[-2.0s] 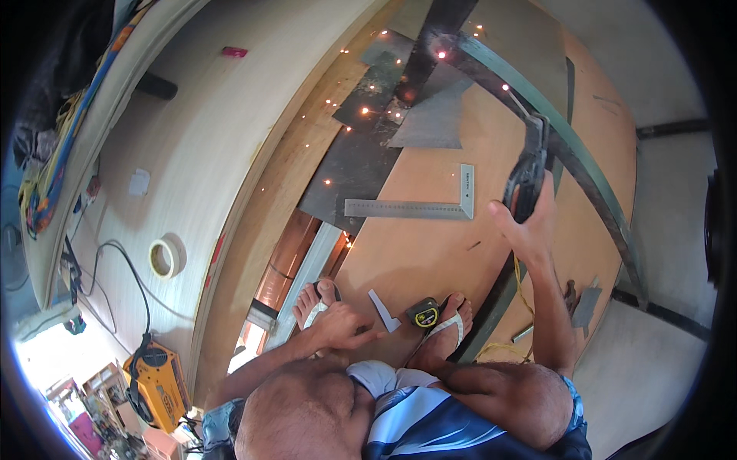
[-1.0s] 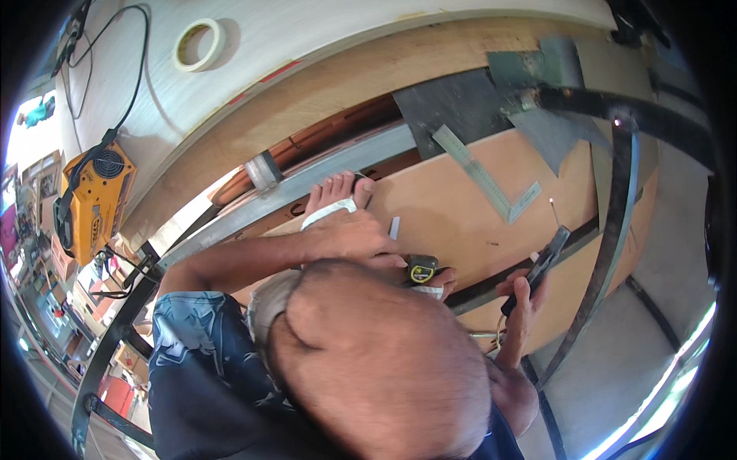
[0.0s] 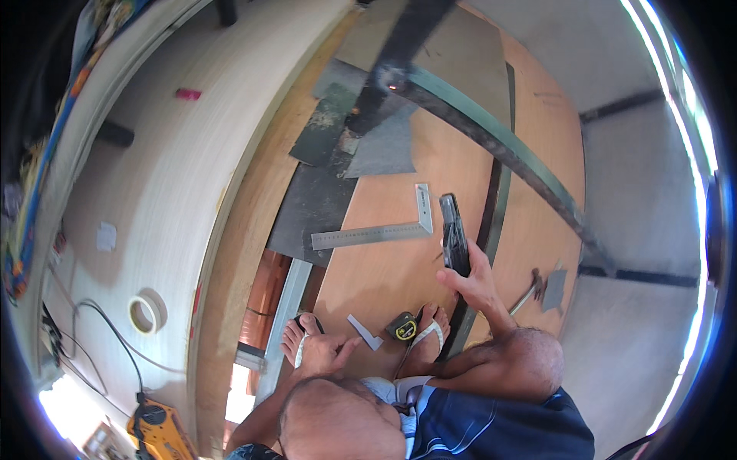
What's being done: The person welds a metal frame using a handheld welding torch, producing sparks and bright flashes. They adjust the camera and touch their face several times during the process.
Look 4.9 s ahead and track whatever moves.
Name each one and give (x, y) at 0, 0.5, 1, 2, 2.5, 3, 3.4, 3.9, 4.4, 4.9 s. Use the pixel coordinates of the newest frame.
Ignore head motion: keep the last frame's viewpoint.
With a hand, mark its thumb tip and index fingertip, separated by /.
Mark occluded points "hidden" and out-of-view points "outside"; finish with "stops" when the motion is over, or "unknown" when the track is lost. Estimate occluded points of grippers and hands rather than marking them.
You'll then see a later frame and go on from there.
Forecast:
black welding electrode holder: (454, 236) (480, 245) (471, 242) (496, 124) (444, 113) (436, 111) stops
left hand: (356, 341)/(341, 350) (547, 390)/(554, 351) (582, 371)/(569, 329) (383, 335)/(364, 328) (387, 324)/(368, 324) (383, 324)/(365, 323) stops
right hand: (436, 273)/(449, 254) (460, 275)/(471, 256) (458, 279)/(460, 251) (479, 136)/(485, 148) (417, 133)/(434, 141) (411, 128)/(429, 135) (408, 127)/(428, 136) (407, 129)/(429, 135) (411, 121)/(418, 113) (409, 129)/(424, 130)

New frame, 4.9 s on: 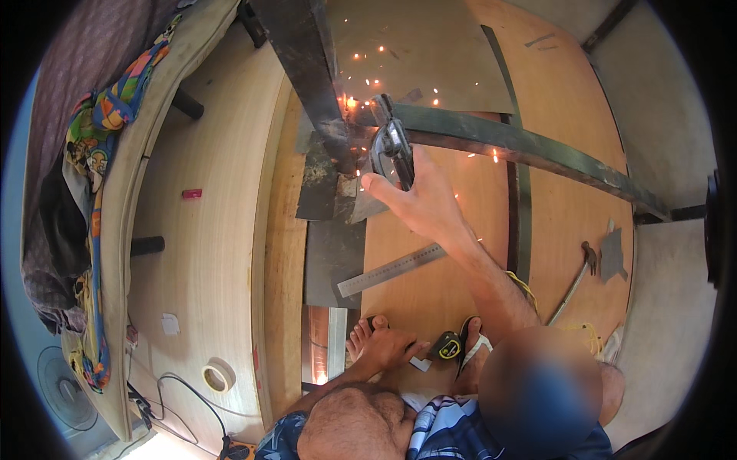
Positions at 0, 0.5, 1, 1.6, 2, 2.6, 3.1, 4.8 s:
black welding electrode holder: (393, 144) (387, 146) (390, 149) (390, 148) (388, 148) (394, 147) (397, 149) (449, 178)
left hand: (424, 346)/(408, 347) (425, 346)/(408, 348) (423, 345)/(412, 345) (424, 347)/(409, 347) (419, 350)/(404, 354) (421, 350)/(411, 353) (425, 349)/(414, 351) (313, 208)/(302, 216)
right hand: (368, 181)/(392, 168) (362, 182)/(390, 173) (365, 174)/(384, 162) (365, 184)/(393, 167) (362, 185)/(390, 172) (367, 180)/(391, 174) (371, 179)/(397, 177) (437, 182)/(439, 170)

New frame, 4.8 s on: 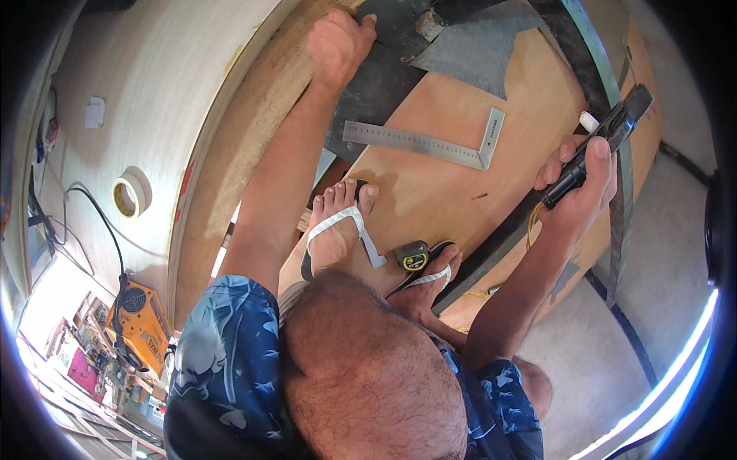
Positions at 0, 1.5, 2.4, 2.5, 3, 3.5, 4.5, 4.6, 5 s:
black welding electrode holder: (599, 143) (595, 152) (593, 106) (596, 97) (592, 63) (588, 61) (580, 58) (579, 57) (571, 68)
left hand: (369, 19)/(343, 20) (392, 219)/(385, 211) (385, 210)/(374, 204) (384, 209)/(371, 203) (382, 208)/(371, 201) (388, 212)/(378, 203) (382, 214)/(367, 209) stops
right hand: (596, 137)/(585, 120) (590, 144)/(576, 133) (551, 108)/(556, 115) (553, 100)/(561, 111) (553, 66)/(562, 83) (543, 52)/(558, 65) (541, 60)/(551, 75) (542, 58)/(549, 74) (547, 58)/(555, 58)

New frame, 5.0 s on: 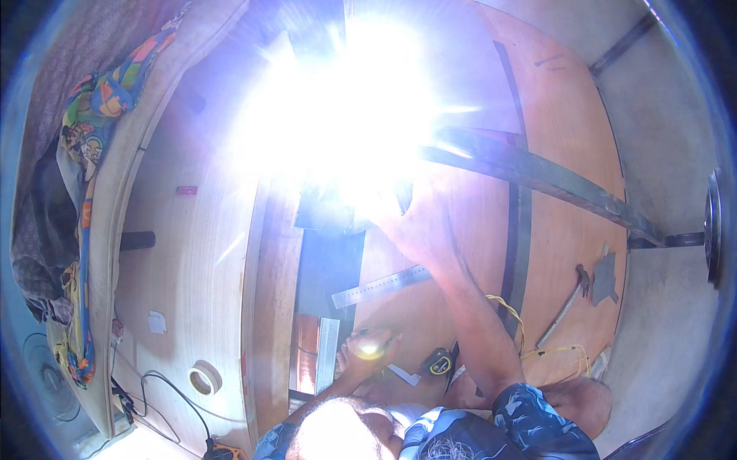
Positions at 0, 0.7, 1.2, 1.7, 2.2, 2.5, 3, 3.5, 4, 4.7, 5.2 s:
right hand: (372, 194)/(392, 176) (362, 201)/(394, 192) (366, 202)/(375, 185) (362, 202)/(389, 191) (361, 203)/(393, 191) (360, 200)/(390, 188) (362, 201)/(391, 182) (360, 205)/(388, 196) stops

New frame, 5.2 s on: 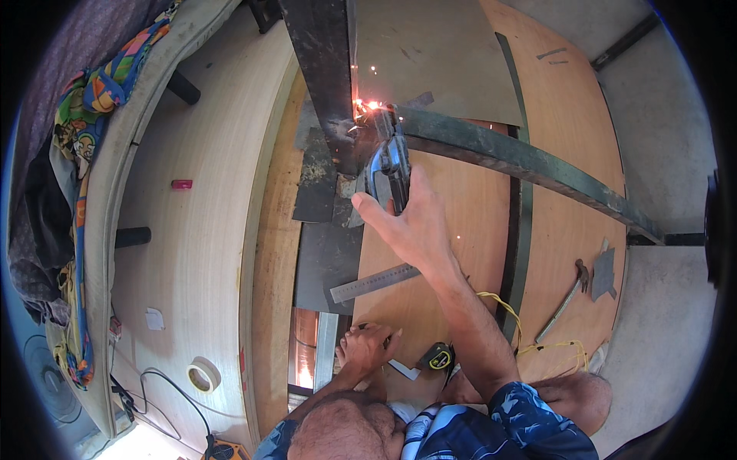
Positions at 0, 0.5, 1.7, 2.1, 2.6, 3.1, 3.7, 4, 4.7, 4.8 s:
right hand: (359, 200)/(392, 187) (357, 199)/(385, 171) (359, 196)/(389, 182) (361, 199)/(396, 190) (357, 199)/(389, 186) (345, 199)/(373, 175) (358, 197)/(390, 186) stops

